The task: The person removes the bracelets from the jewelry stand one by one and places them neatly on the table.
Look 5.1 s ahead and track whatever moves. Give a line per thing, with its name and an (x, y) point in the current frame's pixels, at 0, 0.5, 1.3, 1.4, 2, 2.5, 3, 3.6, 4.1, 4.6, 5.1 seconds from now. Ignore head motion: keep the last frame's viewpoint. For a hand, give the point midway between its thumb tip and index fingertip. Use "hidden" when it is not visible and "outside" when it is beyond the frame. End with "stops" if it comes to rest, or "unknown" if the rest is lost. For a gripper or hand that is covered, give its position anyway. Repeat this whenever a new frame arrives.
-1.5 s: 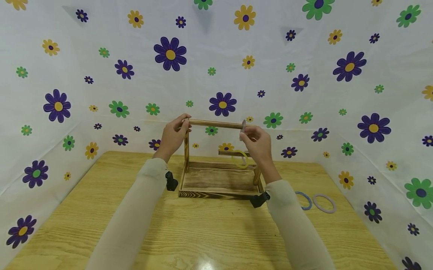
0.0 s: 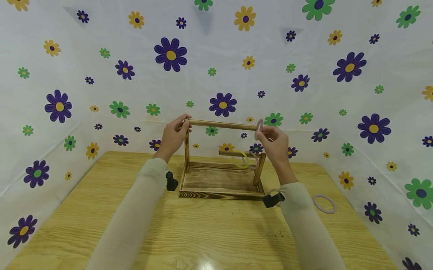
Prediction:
grayish mauve bracelet: (259, 130) (264, 132) (268, 138) (269, 139) (273, 145) (274, 151) (277, 157) (276, 161) (276, 164) (277, 171) (280, 176)
right hand: (259, 132) (265, 133) (269, 139) (270, 140) (275, 146) (276, 151) (278, 156) (278, 159) (278, 163) (279, 168) (282, 172)

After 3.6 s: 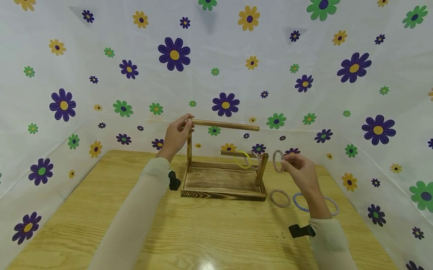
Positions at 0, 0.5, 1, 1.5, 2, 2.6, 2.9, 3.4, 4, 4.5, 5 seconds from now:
grayish mauve bracelet: (279, 161) (279, 165) (280, 172) (283, 177) (283, 182) (282, 192) (282, 199) (283, 206) (284, 213) (285, 215) (286, 219)
right hand: (281, 160) (281, 163) (282, 169) (285, 173) (286, 177) (284, 184) (283, 190) (283, 196) (283, 201) (283, 204) (284, 207)

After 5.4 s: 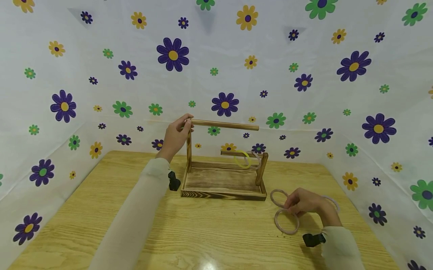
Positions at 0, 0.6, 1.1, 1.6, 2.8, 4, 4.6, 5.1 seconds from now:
right hand: (285, 209) (286, 212) (287, 214) (288, 214) (289, 214) (267, 180) (254, 162) (251, 160)

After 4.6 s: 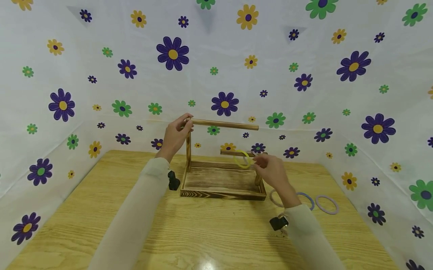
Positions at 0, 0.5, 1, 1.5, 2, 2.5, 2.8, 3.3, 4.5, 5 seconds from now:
yellow bracelet: (242, 159) (243, 159) (242, 159) (239, 160) (232, 159) (225, 158) (220, 161) (222, 166) (240, 191) (242, 198)
right hand: (254, 162) (250, 160) (247, 160) (243, 159) (237, 159) (231, 158) (228, 160) (231, 165) (248, 183) (249, 189)

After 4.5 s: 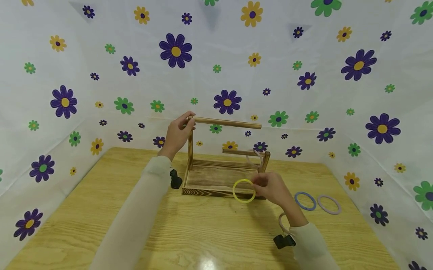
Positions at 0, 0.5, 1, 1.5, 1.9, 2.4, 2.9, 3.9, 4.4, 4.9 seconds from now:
yellow bracelet: (244, 191) (246, 198) (248, 201) (249, 208) (251, 213) (255, 215) (258, 218) (259, 220) stops
right hand: (252, 183) (252, 189) (253, 193) (255, 197) (255, 202) (258, 204) (261, 207) (262, 210) stops

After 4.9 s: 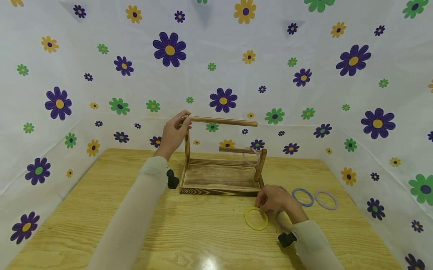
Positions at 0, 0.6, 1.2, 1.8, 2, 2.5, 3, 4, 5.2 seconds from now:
right hand: (260, 208) (259, 208) (259, 208) (258, 199) (255, 189) (258, 163) (260, 157) (255, 156) (246, 156)

